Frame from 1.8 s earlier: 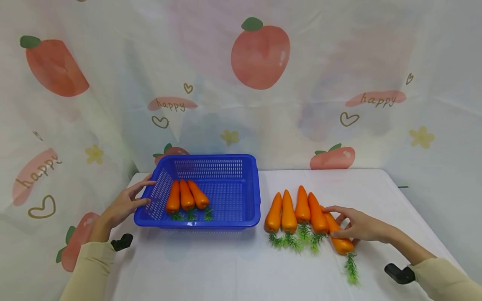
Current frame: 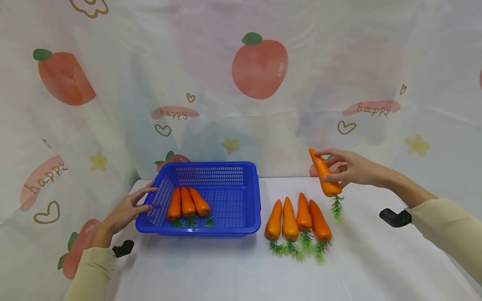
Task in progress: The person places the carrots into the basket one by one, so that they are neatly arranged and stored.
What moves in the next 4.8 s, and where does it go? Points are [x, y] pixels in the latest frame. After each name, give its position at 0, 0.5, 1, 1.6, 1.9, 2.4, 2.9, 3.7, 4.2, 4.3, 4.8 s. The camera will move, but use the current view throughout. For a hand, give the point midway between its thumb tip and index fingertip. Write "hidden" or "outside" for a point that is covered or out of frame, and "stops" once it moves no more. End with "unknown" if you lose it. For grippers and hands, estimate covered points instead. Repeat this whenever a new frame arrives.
orange toy carrot: [326, 176] [288, 165] [249, 167] [219, 183] [216, 190] [208, 199] stops
right hand: [327, 167] [289, 157] [249, 159] [221, 175] [216, 184] [209, 191] [208, 194] [207, 193] [208, 190] [208, 188] [222, 180]

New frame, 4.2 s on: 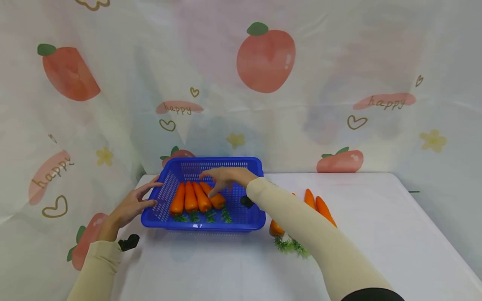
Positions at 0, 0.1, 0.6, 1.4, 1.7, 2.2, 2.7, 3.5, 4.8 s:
orange toy carrot: [325, 211] [325, 211] [325, 211] [325, 211] [325, 211] [325, 211] [325, 211] [325, 221] [331, 213]
right hand: [212, 186] [213, 184] [226, 176] [301, 180] [337, 191] [343, 199] [331, 202] [328, 210] [331, 198]

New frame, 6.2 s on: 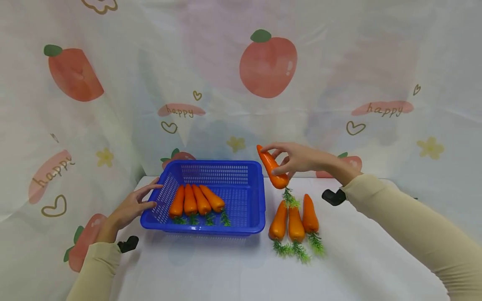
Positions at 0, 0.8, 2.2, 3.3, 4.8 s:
orange toy carrot: [273, 169] [228, 177] [222, 195] stops
right hand: [274, 163] [230, 173] [223, 190] [223, 185] [298, 189]

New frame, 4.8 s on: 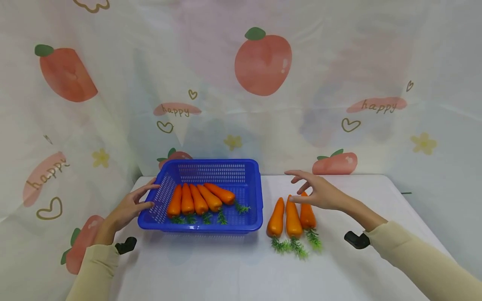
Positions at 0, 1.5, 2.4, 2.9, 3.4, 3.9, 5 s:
orange toy carrot: [307, 214] [308, 212] [308, 215] [310, 202] [312, 183] [304, 168] [206, 169]
right hand: [295, 186] [310, 205] [307, 206] [308, 194] [312, 177] [305, 161] [207, 161]

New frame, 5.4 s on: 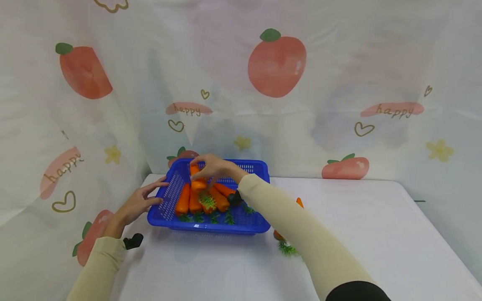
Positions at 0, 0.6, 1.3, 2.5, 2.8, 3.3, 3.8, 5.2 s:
orange toy carrot: [197, 178] [187, 191] stops
orange toy carrot: [300, 202] [300, 202] [300, 202] [300, 202] [300, 202] [300, 202] [300, 202] [303, 220]
right hand: [200, 172] [190, 185] [191, 187] [227, 174] [254, 177] [303, 192] [304, 202] [302, 215]

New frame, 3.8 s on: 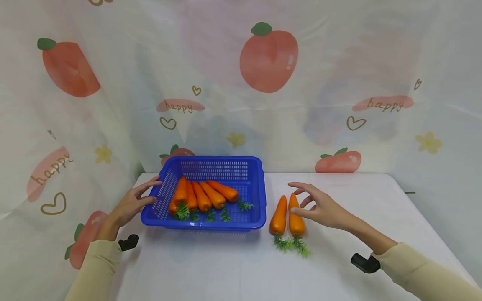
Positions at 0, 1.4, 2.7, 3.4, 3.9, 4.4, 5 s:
orange toy carrot: [296, 217] [295, 217] [305, 213] [316, 185] [309, 179] [266, 168] [226, 169]
right hand: [298, 197] [296, 209] [303, 203] [316, 176] [309, 168] [268, 161] [225, 165]

